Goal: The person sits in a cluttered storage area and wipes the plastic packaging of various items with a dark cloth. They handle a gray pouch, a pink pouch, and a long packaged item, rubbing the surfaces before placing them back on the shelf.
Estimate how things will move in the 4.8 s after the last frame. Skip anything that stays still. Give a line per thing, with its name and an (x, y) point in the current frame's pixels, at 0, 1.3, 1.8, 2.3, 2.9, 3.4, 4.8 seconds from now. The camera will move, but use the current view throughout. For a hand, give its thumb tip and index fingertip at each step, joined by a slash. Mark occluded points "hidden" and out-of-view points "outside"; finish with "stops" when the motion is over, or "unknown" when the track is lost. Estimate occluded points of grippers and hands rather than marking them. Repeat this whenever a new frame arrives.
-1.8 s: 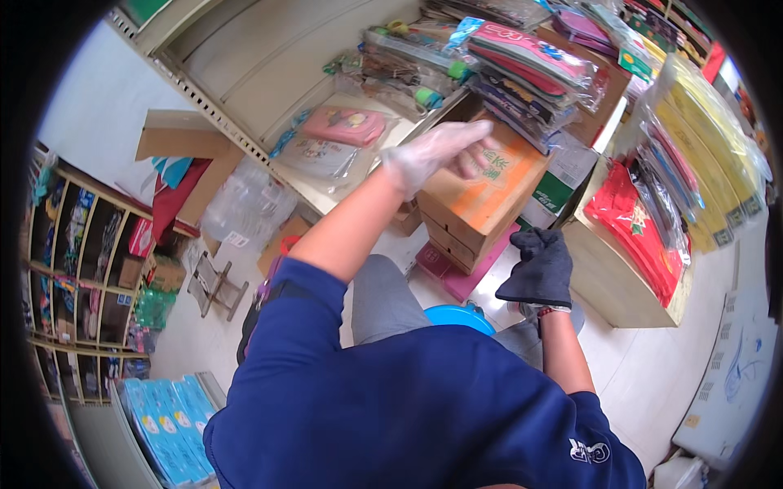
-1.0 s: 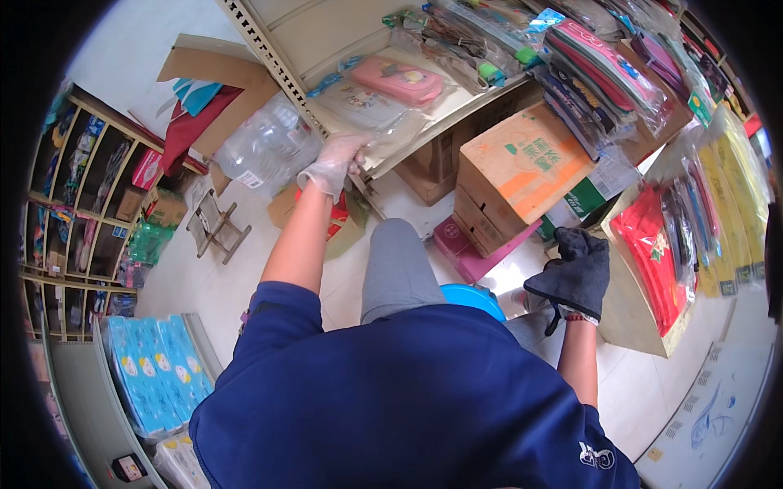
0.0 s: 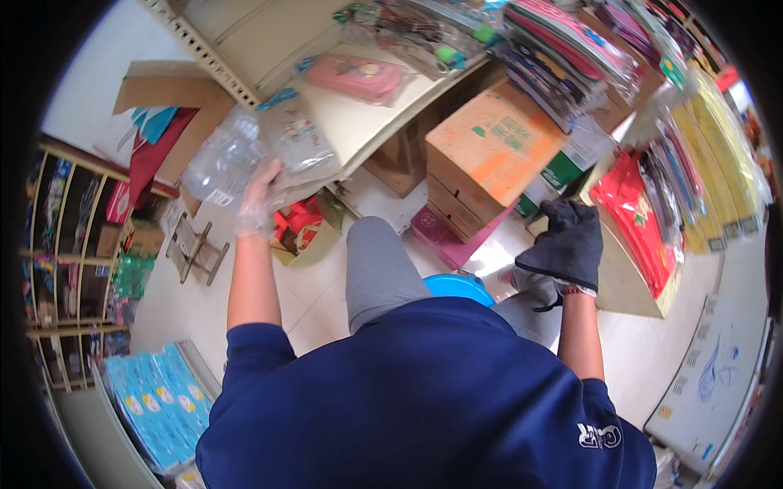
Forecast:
dark gray cloth: (566, 244) (506, 160) (504, 127) (539, 116) (500, 153) (513, 124) (590, 162)
gray pouch in clear plastic: (297, 141) (478, 213) (481, 189) (486, 159) (473, 203) (482, 171) (468, 152)
left hand: (280, 160)/(282, 156) (470, 198)/(474, 210) (470, 197)/(477, 205) (470, 192)/(481, 202) (468, 195)/(480, 202) (466, 189)/(477, 199) (418, 173)/(408, 180)
right hand: (546, 233)/(562, 208) (506, 147)/(497, 117) (476, 112)/(476, 110) (510, 95)/(492, 71) (466, 127)/(465, 119) (488, 101)/(483, 89) (585, 139)/(580, 113)

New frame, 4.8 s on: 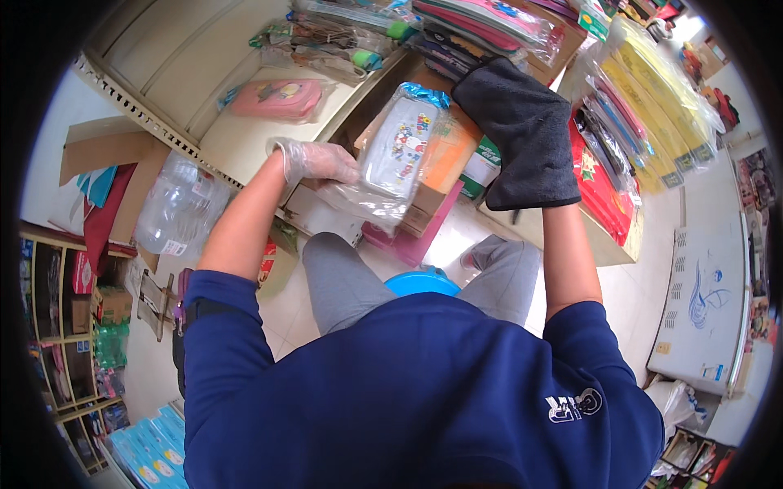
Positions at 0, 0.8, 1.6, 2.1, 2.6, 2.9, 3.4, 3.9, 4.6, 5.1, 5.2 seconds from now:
dark gray cloth: (524, 132) (494, 141) (471, 137) (463, 118) (485, 140) (515, 166) (447, 136) (457, 126) (521, 175) (501, 152) (490, 140)
gray pouch in clear plastic: (399, 149) (413, 138) (360, 148) (354, 149) (360, 144) (412, 134) (363, 150) (373, 143) (406, 135) (407, 150) (408, 151)
left hand: (355, 181)/(348, 189) (443, 87)/(423, 88) (430, 88)/(418, 88) (413, 76)/(414, 89) (420, 89)/(412, 79) (423, 73)/(414, 61) (403, 165)/(400, 135) (413, 162)/(406, 125) (403, 122)/(393, 92) (396, 136)/(384, 141) (397, 133)/(380, 134)
right hand: (514, 111)/(504, 87) (476, 103)/(480, 100) (448, 112)/(446, 104) (432, 98)/(435, 91) (461, 135)/(458, 121) (499, 145)/(501, 122) (418, 124)/(419, 114) (437, 115)/(441, 118) (492, 169)/(498, 142) (471, 136)/(476, 116) (465, 121)/(466, 105)

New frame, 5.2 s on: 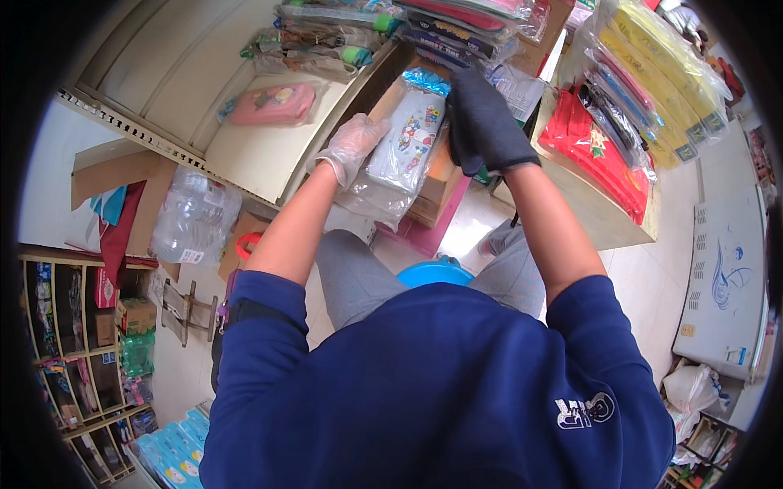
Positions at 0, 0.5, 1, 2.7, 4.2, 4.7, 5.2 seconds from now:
dark gray cloth: (486, 122) (452, 161) (515, 196) (497, 151) (580, 150) (577, 190) (615, 199)
gray pouch in clear plastic: (407, 142) (402, 151) (411, 121) (436, 178) (413, 138) (478, 153) (483, 161)
left hand: (393, 126)/(377, 128) (401, 134)/(385, 116) (391, 114)/(381, 113) (403, 162)/(452, 108) (418, 132)/(415, 131) (478, 141)/(472, 135) (474, 151)/(472, 146)
right hand: (458, 106)/(456, 89) (437, 143)/(440, 138) (494, 168)/(485, 140) (454, 159)/(443, 149) (564, 131)/(563, 113) (575, 171)/(573, 156) (595, 180)/(596, 171)

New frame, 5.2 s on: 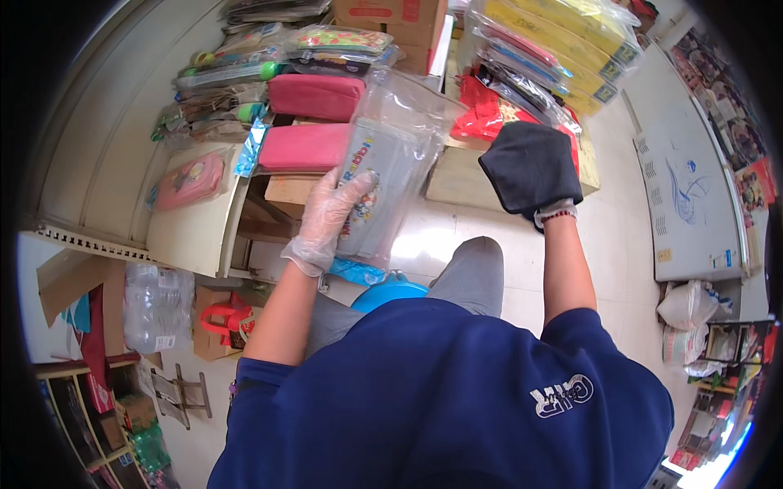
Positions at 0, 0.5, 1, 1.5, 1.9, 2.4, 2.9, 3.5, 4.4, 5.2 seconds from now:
dark gray cloth: (532, 169) (465, 175) (464, 152) (497, 139) (474, 147) (453, 153) (443, 153) (439, 160) (497, 141) (460, 154)
gray pouch in clear plastic: (383, 181) (388, 179) (395, 190) (369, 185) (372, 187) (378, 202) (368, 220) (364, 236) (336, 214) (380, 198)
left hand: (369, 176)/(370, 169) (381, 173)/(377, 166) (397, 183)/(392, 173) (364, 187)/(349, 178) (370, 195)/(354, 183) (380, 200)/(364, 188) (391, 197)/(373, 183) (412, 171)/(391, 157) (351, 158)/(345, 147) (393, 146)/(383, 132)
right hand: (506, 158)/(505, 148) (443, 166)/(442, 143) (436, 129)/(441, 119) (474, 121)/(481, 110) (469, 140)/(458, 115) (428, 153)/(420, 130) (412, 159)/(404, 134) (400, 168)/(398, 137) (467, 133)/(474, 112) (426, 141)/(430, 117)

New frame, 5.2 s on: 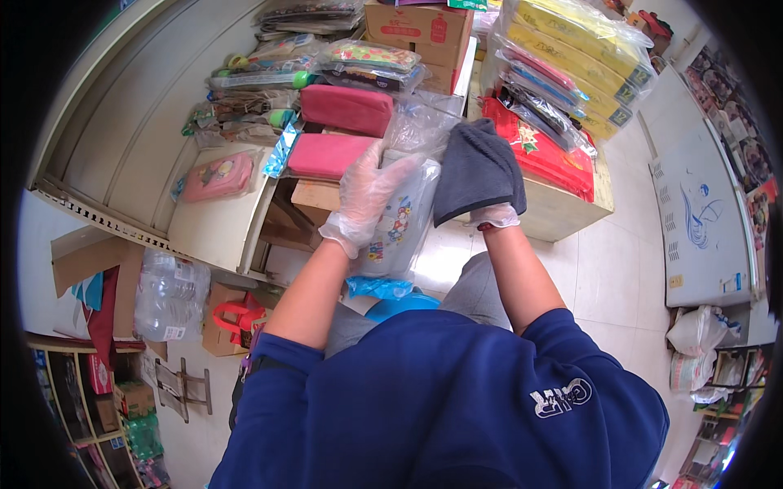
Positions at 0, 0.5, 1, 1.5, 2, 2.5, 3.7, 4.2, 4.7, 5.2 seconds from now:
dark gray cloth: (480, 171) (480, 186) (465, 188) (462, 183) (460, 175) (468, 182) (448, 195) (473, 182) (462, 191) (443, 151)
gray pouch in clear plastic: (404, 208) (402, 200) (404, 218) (406, 209) (402, 201) (372, 177) (362, 164) (393, 129) (376, 143) (415, 205)
left hand: (419, 159)/(409, 147) (408, 150)/(397, 140) (396, 158)/(391, 155) (381, 150)/(387, 151) (365, 143)/(374, 148) (314, 127)/(318, 123) (286, 117)/(300, 113) (306, 121)/(306, 113) (383, 153)/(369, 124) (429, 203)/(414, 150)
right hand: (449, 157)/(453, 135) (458, 177)/(456, 155) (431, 170)/(434, 153) (431, 173)/(435, 143) (429, 160)/(432, 135) (442, 175)/(436, 156) (421, 193)/(413, 165) (445, 178)/(441, 145) (438, 172)/(436, 151) (419, 146)/(420, 119)

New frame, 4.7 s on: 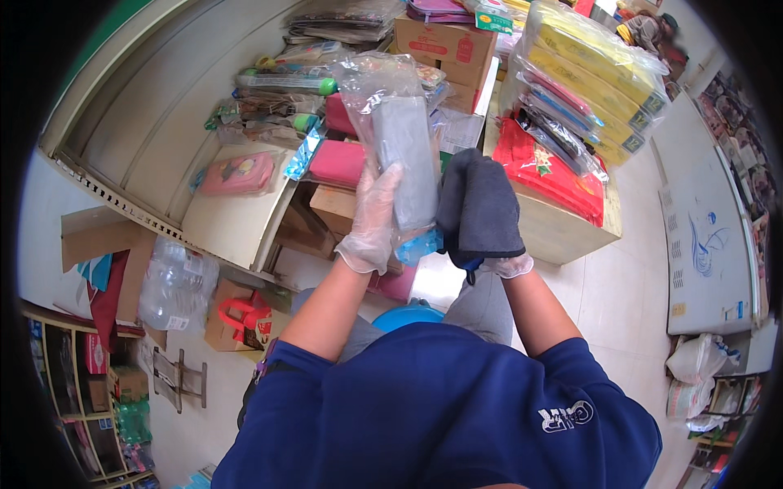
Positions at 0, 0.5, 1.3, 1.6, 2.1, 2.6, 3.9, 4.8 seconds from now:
dark gray cloth: (481, 209) (465, 168) (478, 185) (501, 183) (479, 183) (479, 186) (499, 186) (510, 171)
gray pouch in clear plastic: (403, 155) (435, 219) (431, 209) (414, 207) (424, 249) (428, 244) (435, 197) (411, 166)
left hand: (410, 166)/(397, 135) (449, 218)/(437, 165) (408, 147)/(432, 144) (394, 153)/(414, 149) (435, 181)/(441, 169) (428, 179)/(438, 166) (431, 157)/(418, 115) (393, 176)/(386, 175)
right hand: (460, 188)/(459, 168) (442, 161)/(445, 136) (458, 162)/(461, 149) (498, 147)/(487, 142) (439, 188)/(440, 160) (437, 171)/(441, 146) (471, 182)/(464, 158) (484, 162)/(486, 155)

